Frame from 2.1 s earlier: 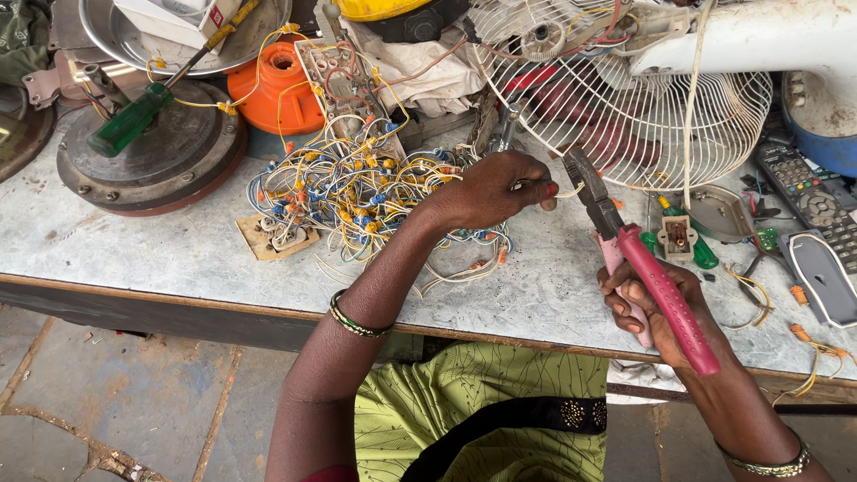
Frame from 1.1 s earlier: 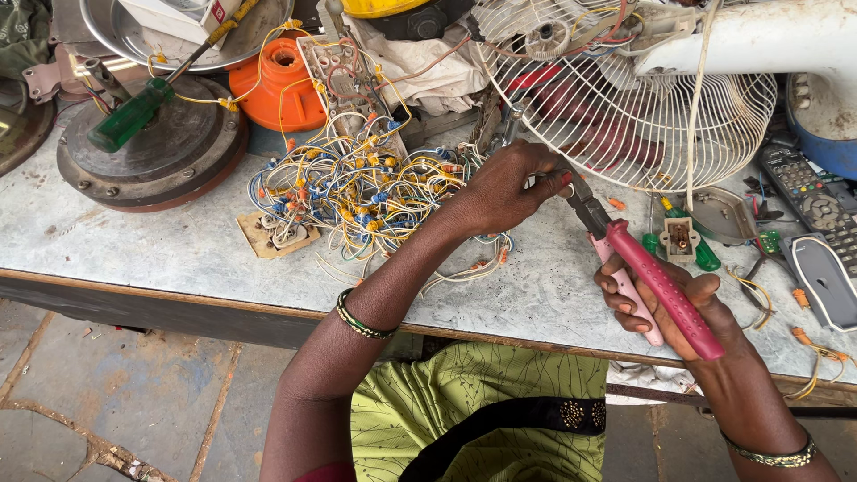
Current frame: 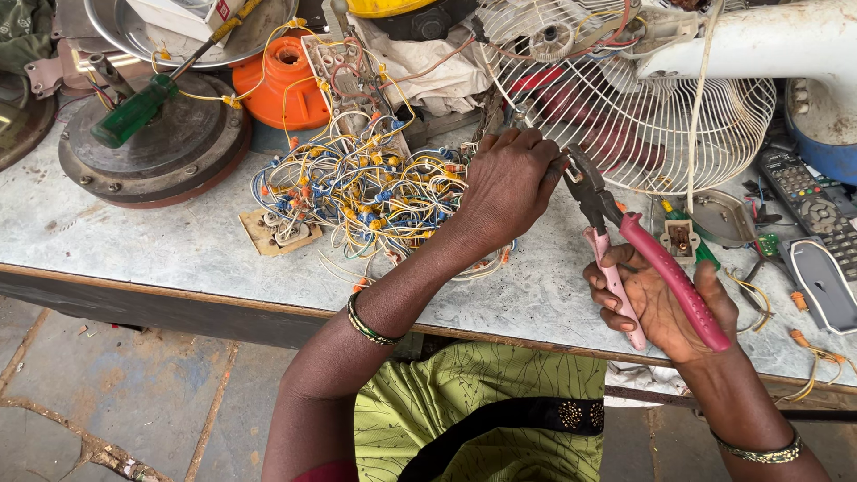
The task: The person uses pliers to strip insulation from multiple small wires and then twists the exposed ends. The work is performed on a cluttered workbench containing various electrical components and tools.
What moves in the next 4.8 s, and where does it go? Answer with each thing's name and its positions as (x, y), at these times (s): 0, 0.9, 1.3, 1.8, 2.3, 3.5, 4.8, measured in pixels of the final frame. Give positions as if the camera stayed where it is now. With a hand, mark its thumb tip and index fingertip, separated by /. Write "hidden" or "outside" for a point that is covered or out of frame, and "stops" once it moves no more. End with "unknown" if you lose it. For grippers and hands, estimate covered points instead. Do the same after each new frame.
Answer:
pink-handled pliers: (624, 250) (655, 257) (599, 181) (526, 187) (543, 183) (567, 173) (592, 155)
white wire with orange bulb: (570, 174) (600, 181) (573, 110) (509, 110) (517, 93) (500, 103) (515, 100)
left hand: (564, 167)/(552, 161) (581, 187)/(571, 180) (570, 140)/(553, 169) (539, 126)/(540, 121) (561, 132)/(528, 141) (497, 124)/(518, 102) (513, 102)/(508, 99)
right hand: (722, 263)/(607, 260) (774, 305)/(625, 261) (633, 223)/(574, 179) (574, 188)/(531, 195) (541, 262)/(512, 211) (603, 221)/(543, 200) (646, 130)/(589, 189)

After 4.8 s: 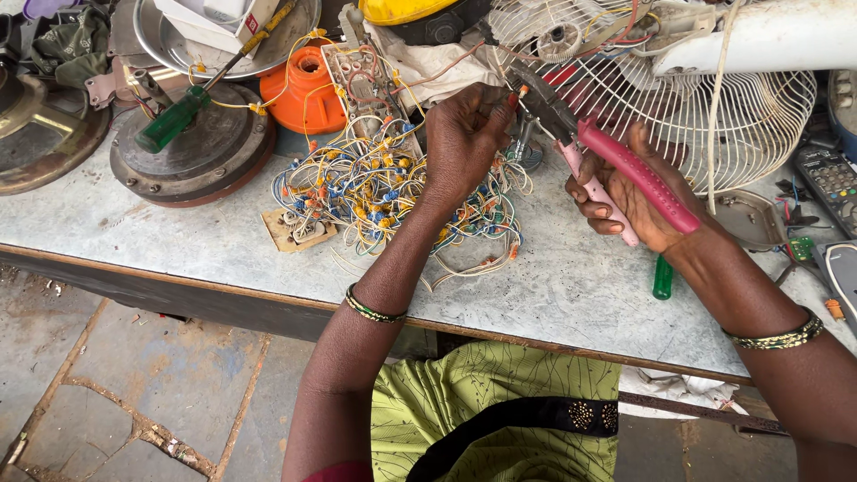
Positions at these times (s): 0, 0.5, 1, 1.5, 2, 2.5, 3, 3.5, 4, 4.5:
pink-handled pliers: (596, 153) (596, 151) (588, 156) (597, 149) (597, 156) (602, 154) (600, 155) (591, 160) (569, 175) (552, 179)
white wire with orange bulb: (518, 99) (518, 105) (521, 107) (524, 108) (519, 112) (527, 116) (524, 118) (520, 116) (521, 128) (511, 122)
left hand: (516, 101)/(512, 99) (518, 106)/(512, 108) (512, 135)/(511, 118) (528, 130)/(518, 139) (521, 121)/(510, 133) (523, 130)/(506, 150) (518, 138)/(518, 138) (516, 137)/(507, 153) (518, 146)/(490, 158) (514, 147)/(500, 151)
right hand: (650, 125)/(594, 187) (645, 143)/(590, 195) (632, 150)/(582, 201) (610, 157)/(589, 190) (657, 126)/(597, 198) (664, 124)/(602, 197) (679, 121)/(602, 200) (684, 128)/(581, 191) (639, 192)/(557, 196) (647, 158)/(546, 185)

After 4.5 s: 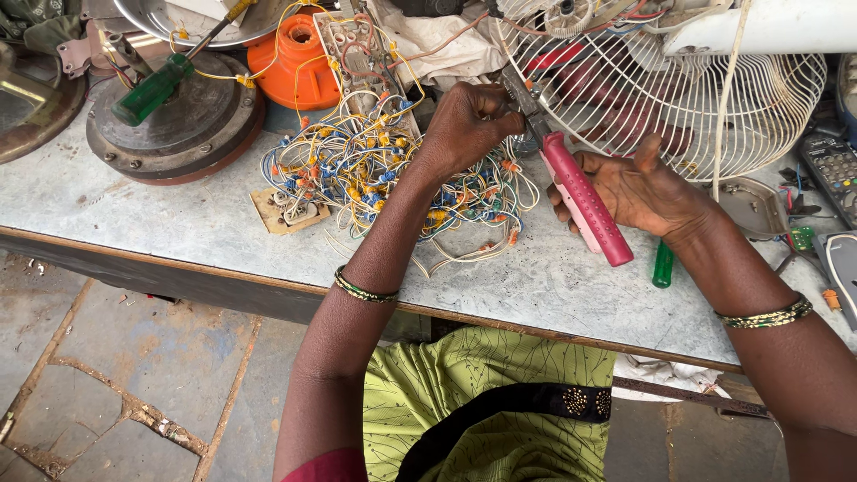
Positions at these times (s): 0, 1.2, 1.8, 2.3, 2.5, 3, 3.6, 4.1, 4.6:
pink-handled pliers: (558, 161) (566, 153) (563, 172) (559, 168) (560, 170) (563, 170) (562, 172) (587, 183) (609, 177)
white wire with orange bulb: (518, 98) (518, 93) (536, 88) (531, 86) (530, 90) (529, 98) (537, 114) (538, 109) (543, 98)
left hand: (520, 125)/(505, 130) (525, 104)/(525, 117) (527, 111)/(528, 106) (522, 107)/(521, 119) (522, 107)/(519, 118) (524, 117)/(526, 127) (528, 118)/(532, 120) (526, 112)/(536, 120) (709, 129)/(700, 123)
right hand: (662, 140)/(551, 167) (596, 204)/(550, 172) (577, 212)/(557, 173) (572, 180)/(555, 186) (574, 192)/(563, 186) (603, 155)/(579, 183) (559, 212)/(569, 181) (585, 170)/(579, 170) (594, 173)/(581, 170)

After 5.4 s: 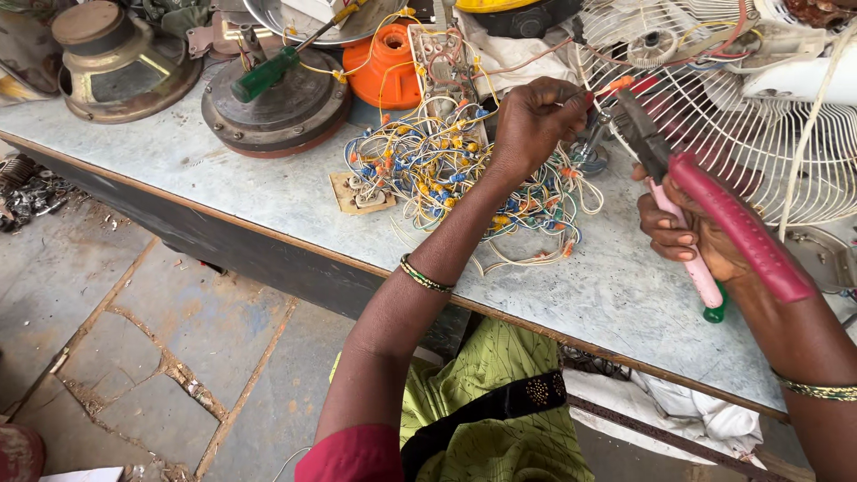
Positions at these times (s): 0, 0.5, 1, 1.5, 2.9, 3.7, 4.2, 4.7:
pink-handled pliers: (683, 190) (672, 188) (678, 188) (678, 183) (659, 185) (621, 159) (621, 171) (664, 167)
white wire with orange bulb: (599, 99) (611, 116) (614, 122) (617, 129) (595, 149) (573, 122) (592, 104) (593, 108)
left hand: (588, 98)/(587, 105) (606, 135)/(605, 127) (607, 137)/(596, 119) (600, 132)/(602, 128) (613, 130)/(617, 137) (589, 100)/(574, 125) (605, 108)/(583, 132) (578, 85)/(591, 83)
right hand: (679, 185)/(647, 190) (676, 190)/(655, 207) (673, 183)/(637, 184) (667, 171)/(627, 178) (638, 173)/(605, 177) (636, 215)/(634, 164) (602, 211)/(603, 197) (683, 162)/(638, 164)

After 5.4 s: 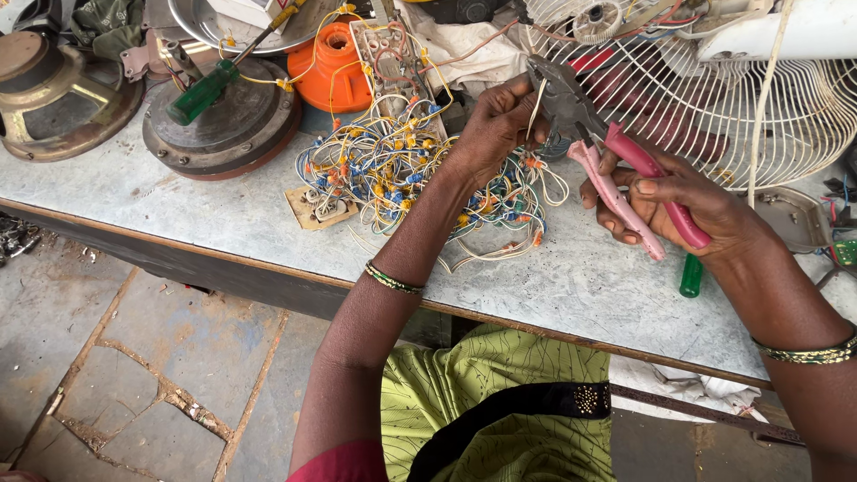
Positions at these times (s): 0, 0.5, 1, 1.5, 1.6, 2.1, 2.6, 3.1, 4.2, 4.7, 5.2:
pink-handled pliers: (611, 154) (615, 156) (615, 159) (612, 160) (609, 159) (611, 162) (612, 166) (619, 163) (623, 168) (627, 168) (624, 176)
white wire with orange bulb: (538, 100) (540, 101) (538, 110) (539, 111) (538, 112) (534, 111) (531, 122) (536, 117) (555, 116) (564, 105) (564, 110)
left hand: (543, 91)/(560, 98) (544, 88)/(561, 94) (545, 96)/(565, 89) (544, 96)/(560, 102) (541, 96)/(561, 96) (540, 97)/(563, 86) (534, 115)/(537, 123) (531, 107)/(552, 77) (553, 115)/(563, 128) (568, 118)/(544, 123) (556, 116)/(545, 122)
right hand: (640, 182)/(592, 155) (718, 130)/(592, 157) (662, 159)/(596, 160) (655, 152)/(586, 162) (658, 154)/(591, 161) (662, 163)/(600, 171) (702, 155)/(588, 178) (708, 147)/(618, 162) (658, 169)/(609, 172) (656, 170)/(610, 176) (645, 171)/(616, 155)

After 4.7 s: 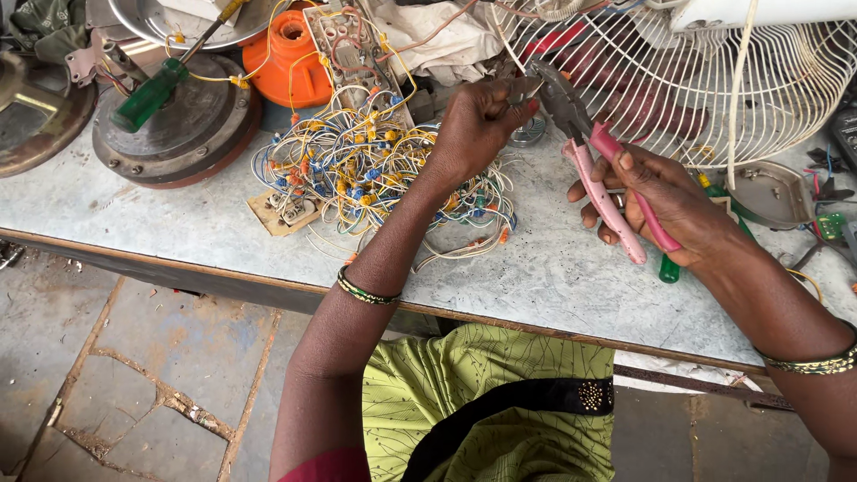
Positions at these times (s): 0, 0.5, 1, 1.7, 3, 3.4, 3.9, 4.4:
pink-handled pliers: (597, 155) (595, 163) (587, 160) (600, 151) (595, 162) (593, 161) (753, 92) outside
white wire with orange bulb: (532, 91) (532, 96) (523, 100) (532, 109) (541, 107) (536, 105) hidden hidden
left hand: (536, 105)/(512, 111) (524, 103)/(514, 109) (528, 105)/(515, 105) (533, 104)/(510, 118) (531, 106)/(506, 120) (524, 104)/(515, 112) (513, 99)/(515, 69) (603, 189)/(589, 133)
right hand: (625, 157)/(582, 163) (614, 158)/(587, 141) (617, 154)/(576, 178) (641, 160)/(602, 178) (606, 198)/(581, 169) (618, 183)/(580, 162) (788, 135)/(704, 115) outside/(834, 68)

